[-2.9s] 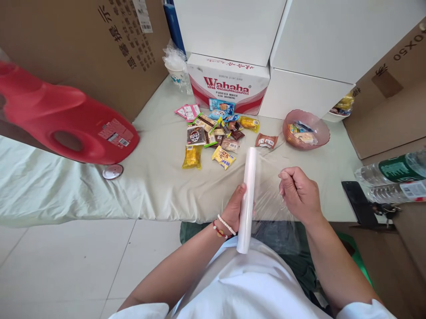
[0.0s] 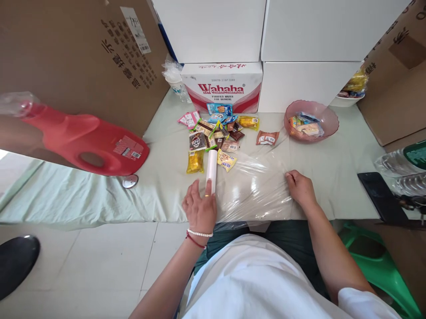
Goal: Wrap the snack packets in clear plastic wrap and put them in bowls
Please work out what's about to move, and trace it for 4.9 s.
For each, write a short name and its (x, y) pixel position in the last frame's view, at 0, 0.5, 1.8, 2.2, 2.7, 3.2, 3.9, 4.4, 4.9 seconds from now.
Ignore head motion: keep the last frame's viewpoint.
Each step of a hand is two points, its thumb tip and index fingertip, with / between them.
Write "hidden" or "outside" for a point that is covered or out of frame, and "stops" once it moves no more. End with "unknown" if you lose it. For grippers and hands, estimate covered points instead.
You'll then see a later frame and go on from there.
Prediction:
yellow and dark blue snack sticks: hidden hidden hidden hidden hidden (238, 123) (235, 120) (254, 130) (319, 167)
green-edged wafer packet: hidden (203, 128) (221, 109) (225, 113) (224, 116) (220, 120) stops
green-edged wafer packet: hidden hidden (213, 134) (202, 131) (214, 135) stops
left hand: (210, 196)/(208, 181) (209, 193)/(217, 186) (266, 196)/(270, 182) stops
right hand: (287, 174)/(285, 177) (288, 176)/(287, 178) (229, 113)/(228, 105) (217, 137)/(203, 138) (230, 123)/(219, 113) (239, 129)/(240, 121) (237, 124)/(237, 118) (255, 136)/(256, 136) (311, 166)/(315, 164)

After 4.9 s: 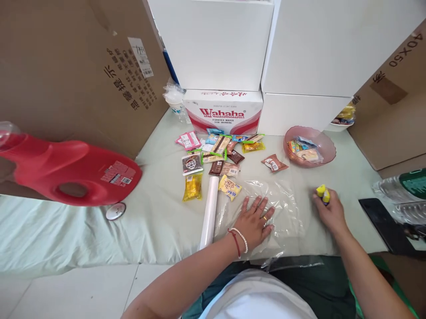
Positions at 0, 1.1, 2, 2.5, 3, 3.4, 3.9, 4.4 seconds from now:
yellow and dark blue snack sticks: (324, 194) (284, 205) (295, 192) (252, 213) (255, 216) stops
left hand: (273, 228)/(275, 209) (270, 225)/(272, 204) (279, 270)/(283, 241) (279, 272)/(283, 242) (279, 273)/(283, 243) (278, 272)/(283, 242) (276, 270)/(283, 242) (278, 279)/(281, 247)
right hand: (315, 193)/(318, 190) (282, 210)/(281, 206) (290, 196)/(290, 200) (252, 220)/(250, 210) (261, 220)/(252, 209) stops

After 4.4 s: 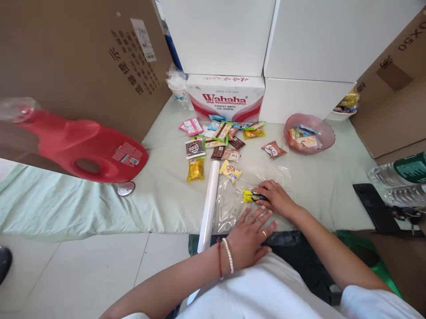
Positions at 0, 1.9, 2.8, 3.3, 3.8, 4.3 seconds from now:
green-edged wafer packet: (224, 130) (231, 137) (236, 141) (249, 151) stops
left hand: (270, 248)/(275, 222) (210, 206)/(210, 194) (210, 206)/(210, 195) (211, 205)/(211, 196) (217, 197)/(212, 198) (216, 196)/(212, 194)
right hand: (257, 202)/(252, 192) (218, 130)/(222, 128) (224, 145)/(218, 142) (246, 176)/(237, 174) (250, 197)/(247, 189) (239, 203)/(239, 186)

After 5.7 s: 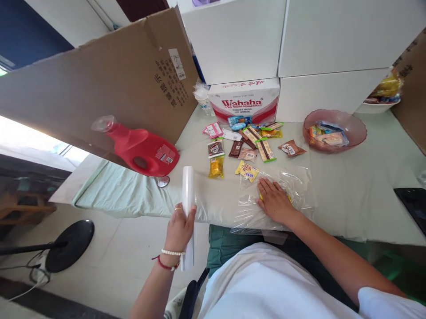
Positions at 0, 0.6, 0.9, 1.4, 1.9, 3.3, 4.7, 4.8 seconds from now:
roll of plastic wrap: (188, 217) (175, 178) (172, 188) stops
pale pinkish-brown snack packet: (248, 154) (248, 154) (248, 154) (248, 154) (248, 154) (309, 193) (299, 209) (297, 204)
left hand: (193, 206)/(189, 208) (180, 179)/(169, 175) (223, 189)/(223, 180) (253, 195)/(253, 178) (254, 208)/(252, 184) (269, 210)/(262, 201) (264, 196)/(251, 177) (265, 195)/(254, 180)
right hand: (258, 198)/(257, 183) (258, 197)/(256, 183) (261, 190)/(257, 178) (292, 196)/(285, 191) (314, 238)/(298, 231) (310, 194)/(308, 192) (306, 221)/(298, 214) (304, 215)/(296, 209)

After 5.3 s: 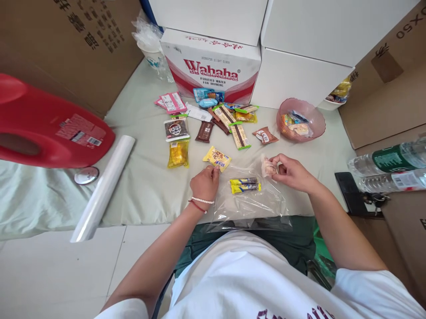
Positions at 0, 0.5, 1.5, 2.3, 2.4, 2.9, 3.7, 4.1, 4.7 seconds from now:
pale pinkish-brown snack packet: (269, 167) (243, 186) (241, 188) (248, 181) stops
left hand: (217, 168)/(214, 175) (216, 166)/(213, 174) (228, 155)/(223, 160) (244, 196)/(253, 185) (243, 196)/(252, 186) (242, 198)/(253, 186) (241, 198)/(253, 187) (241, 199)/(253, 188) (242, 198)/(252, 184)
right hand: (269, 177)/(272, 170) (244, 196)/(237, 178) (246, 193)/(235, 179) (263, 175)/(255, 165) (268, 154)/(262, 151) (256, 157)/(255, 159) (239, 153)/(238, 156) (237, 153)/(237, 158) (248, 173)/(246, 173)

